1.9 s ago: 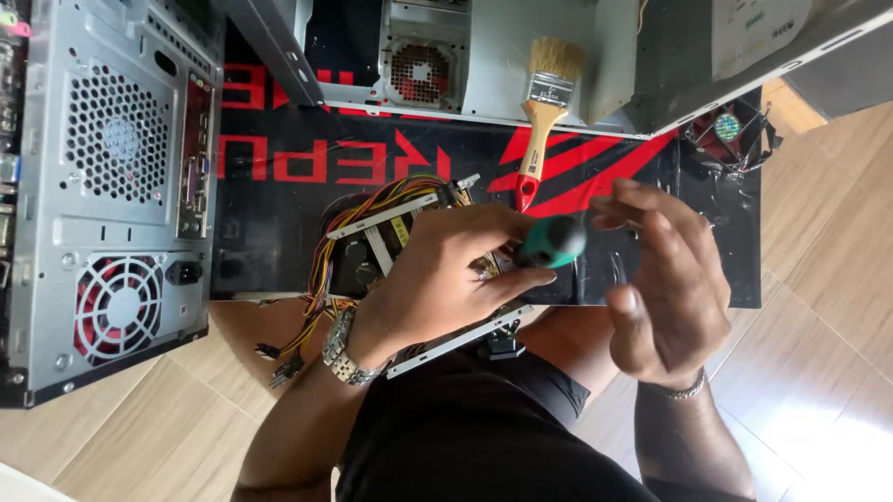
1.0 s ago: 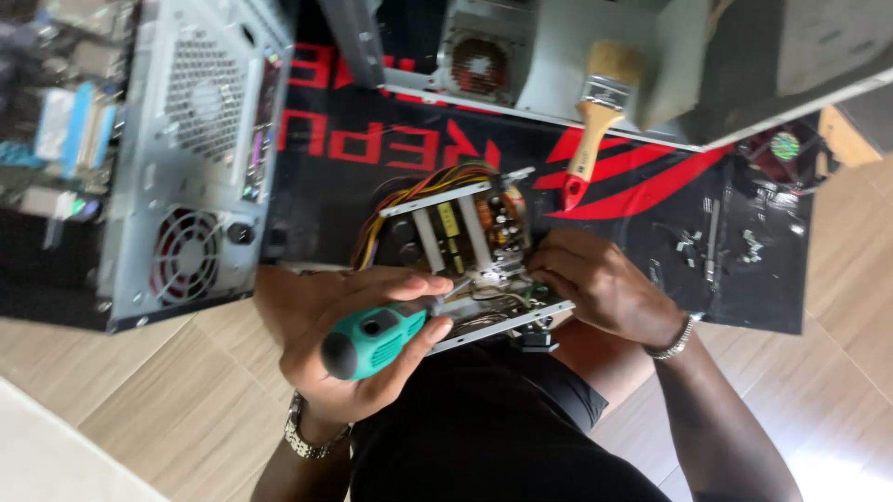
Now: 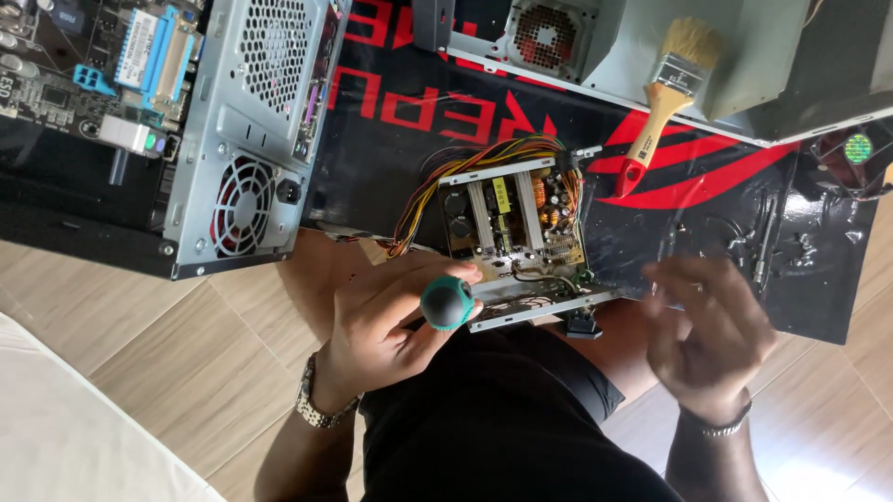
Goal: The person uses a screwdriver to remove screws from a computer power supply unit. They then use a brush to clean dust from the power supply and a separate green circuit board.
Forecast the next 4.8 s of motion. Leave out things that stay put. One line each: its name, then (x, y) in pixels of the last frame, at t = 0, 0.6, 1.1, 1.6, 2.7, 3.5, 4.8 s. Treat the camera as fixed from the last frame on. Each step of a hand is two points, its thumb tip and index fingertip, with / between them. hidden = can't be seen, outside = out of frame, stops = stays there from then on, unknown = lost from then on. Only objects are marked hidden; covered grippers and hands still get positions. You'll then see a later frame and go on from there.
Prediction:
green-handled screwdriver: (449, 301) (506, 275) (557, 276) (543, 278) (550, 263) (568, 243) (552, 253)
open power supply unit with cables: (516, 237) (521, 209) (530, 187) stops
left hand: (474, 311)/(470, 280) (502, 292)/(520, 259) (537, 281)/(557, 252) (550, 283)/(543, 253) (560, 278)/(561, 237) (558, 254)/(568, 222) (564, 284)/(569, 237)
right hand: (666, 281)/(652, 273) (609, 261)/(604, 252) (565, 349)/(646, 242) (527, 336)/(531, 232) (544, 302)/(548, 256) (544, 265)/(573, 227) (551, 286)/(565, 244)

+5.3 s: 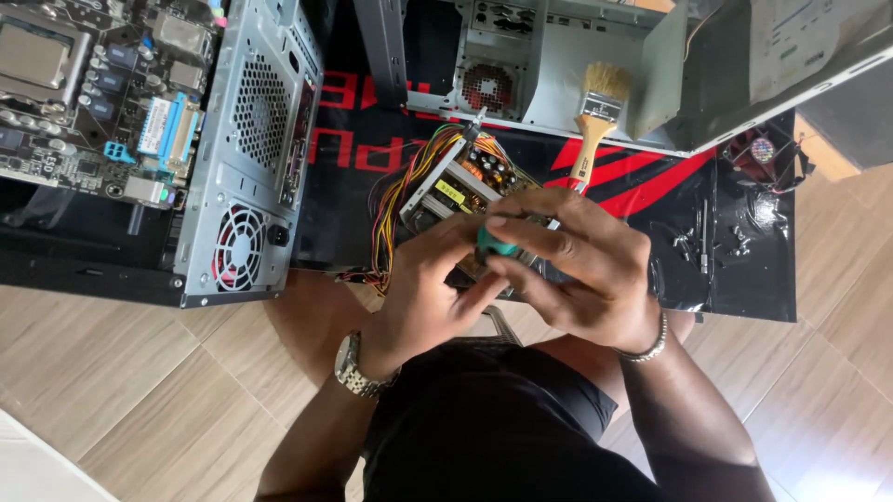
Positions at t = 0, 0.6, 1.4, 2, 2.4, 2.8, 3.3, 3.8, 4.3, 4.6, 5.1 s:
green-handled screwdriver: (495, 241) (499, 242) (478, 235) (495, 261) (483, 248) (493, 274) (495, 267) (474, 259) (370, 310) (390, 336) (359, 272)
small silver screw: hidden hidden hidden hidden hidden hidden hidden hidden hidden (541, 318) (632, 227)
left hand: (509, 268)/(501, 234) (510, 261)/(491, 245) (498, 258)/(475, 251) (511, 278)/(492, 253) (509, 273)/(485, 247) (522, 272)/(472, 265) (509, 281)/(486, 256) (516, 276)/(478, 255) (452, 316)/(422, 285) (453, 353)/(420, 315) (403, 268)/(399, 256)
right hand: (494, 260)/(494, 225) (513, 253)/(500, 223) (550, 230)/(527, 206) (495, 306)/(494, 238) (524, 273)/(508, 219) (489, 314)/(502, 247) (500, 297)/(491, 247) (506, 312)/(506, 229) (499, 311)/(501, 289) (532, 327)/(545, 308) (647, 228)/(641, 221)

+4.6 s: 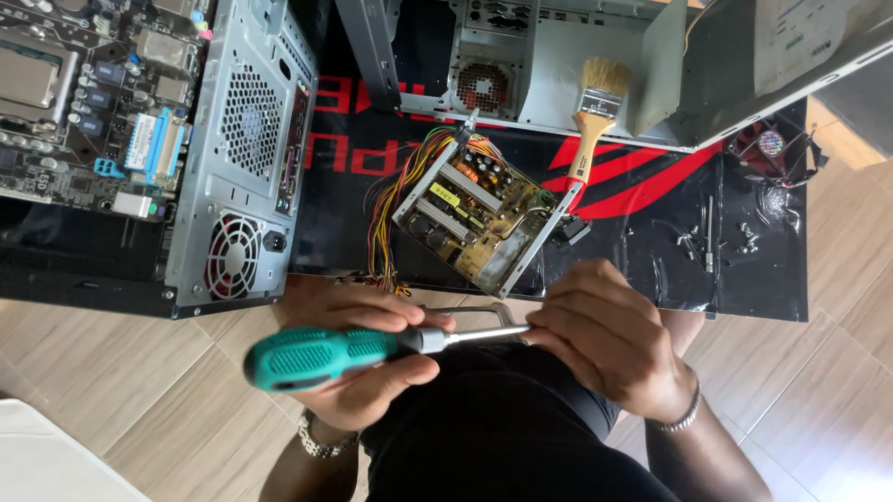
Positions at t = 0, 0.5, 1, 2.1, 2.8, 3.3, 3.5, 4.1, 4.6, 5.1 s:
green-handled screwdriver: (374, 350) (346, 284) (431, 316) (703, 365) (565, 351) (554, 347) (534, 332) (512, 310) (472, 324) (481, 310)
open power supply unit with cables: (481, 209) (481, 209) (481, 209) (487, 214) (480, 229) (487, 222) (485, 220) (482, 222) (483, 217) (485, 215)
small silver screw: (530, 328) (632, 229) hidden hidden hidden hidden hidden hidden hidden hidden
left hand: (439, 366)/(404, 328) (391, 279)/(387, 267) (473, 318)/(437, 326) (428, 230)/(427, 193) (449, 270)/(431, 246) (463, 300)/(465, 262) (464, 302)/(465, 259) (464, 298)/(461, 260) (465, 299)/(462, 261) (483, 328)/(486, 279)
right hand: (521, 337)/(535, 318) (647, 230)/(641, 222) (661, 245)/(665, 235) (740, 381)/(722, 329) (576, 381)/(586, 331) (543, 378)/(577, 320) (518, 360)/(550, 300) (491, 334)/(517, 266) (467, 334)/(467, 304) (495, 332)/(466, 286)

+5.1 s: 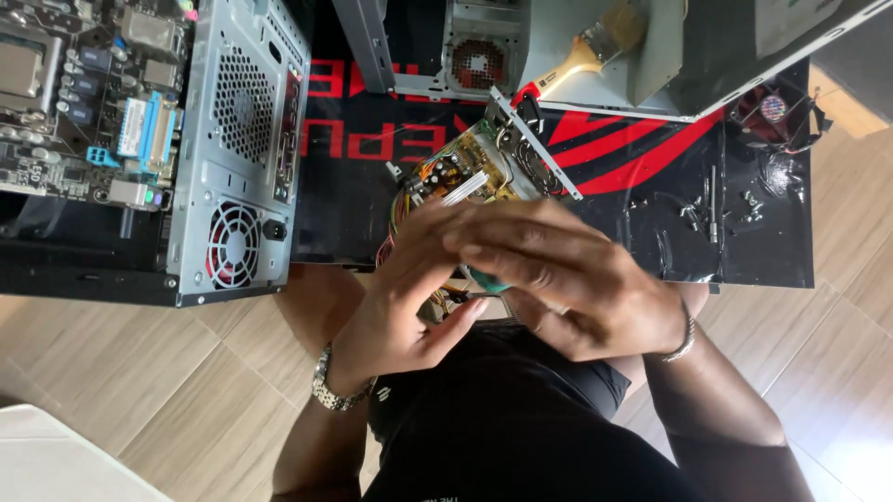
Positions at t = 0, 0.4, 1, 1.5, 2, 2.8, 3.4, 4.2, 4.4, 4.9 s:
green-handled screwdriver: (487, 279) (499, 273) (500, 273) (489, 276) (498, 271) (504, 273) (504, 291) (507, 288) (506, 287) (517, 282)
left hand: (489, 299)/(490, 249) (512, 296)/(487, 263) (522, 287)/(490, 253) (517, 280)/(488, 249) (513, 280)/(510, 258) (518, 274)/(502, 256) (524, 311)/(494, 260) (518, 306)/(498, 260) (522, 297)/(498, 257) (528, 309)/(502, 253)
right hand: (503, 299)/(472, 253) (497, 297)/(490, 243) (505, 310)/(491, 256) (484, 326)/(480, 271) (523, 294)/(495, 256) (512, 310)/(500, 256) (508, 318)/(496, 277) (508, 314)/(500, 268) (500, 333)/(497, 270) (518, 317)/(513, 258)

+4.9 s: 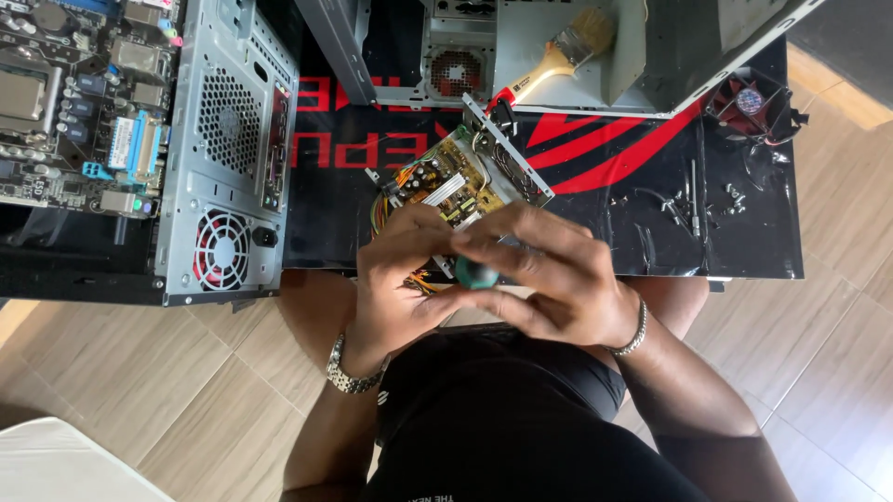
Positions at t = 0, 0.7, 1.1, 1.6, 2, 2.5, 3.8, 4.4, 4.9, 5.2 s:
green-handled screwdriver: (474, 271) (448, 262) (413, 258) (429, 243) (368, 233) (321, 266) (392, 238) (433, 207) (428, 185) (460, 178)
open power supply unit with cables: (458, 185) (458, 185) (458, 185) (458, 185) (458, 185) (458, 185) (471, 245) (464, 258) (474, 242) (489, 244)
small silver screw: hidden hidden hidden (548, 302) (629, 204) hidden hidden hidden hidden hidden
left hand: (489, 297)/(466, 245) (483, 281)/(460, 263) (462, 282)/(435, 258) (453, 252)/(437, 234) (398, 234)/(391, 225) (365, 242)/(362, 249) (394, 227)/(410, 207) (428, 184)/(460, 182) (420, 162)/(460, 164) (459, 165)/(490, 170)
right hand: (471, 301)/(463, 246) (505, 270)/(500, 244) (488, 301)/(482, 288) (545, 305)/(544, 309) (632, 212)/(630, 215) (641, 209)/(645, 203) (578, 322)/(589, 306) (507, 341)/(522, 320) (504, 331)/(512, 327) (496, 325)/(503, 318)

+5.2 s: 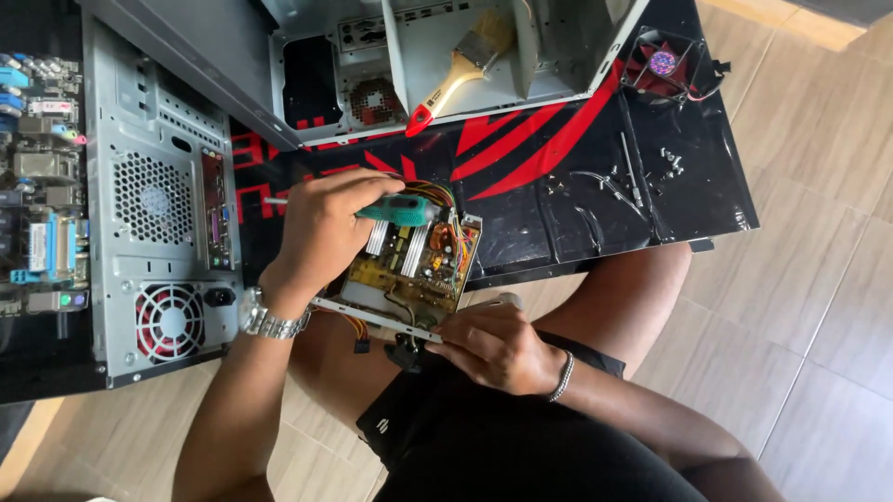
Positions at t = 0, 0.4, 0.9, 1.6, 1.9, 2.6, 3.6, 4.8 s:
green-handled screwdriver: (374, 208) (433, 302) (589, 291) (507, 222) (502, 227) (500, 235) (442, 236) (463, 222)
open power supply unit with cables: (403, 268) (401, 249) (373, 248) (378, 248) (377, 248) (375, 246) (370, 250) (373, 262)
left hand: (372, 194)/(400, 194) (403, 277)/(433, 254) (482, 306)/(442, 243) (455, 287)/(433, 226) (457, 286)/(435, 222) (457, 286)/(433, 224) (455, 289)/(431, 229) (483, 230)/(456, 172)
right hand: (432, 343)/(438, 335) (460, 381)/(481, 326) (617, 327)/(678, 278) (510, 233)/(535, 197) (502, 238)/(525, 198) (500, 252)/(524, 208) (439, 248)/(421, 210) (462, 241)/(457, 209)

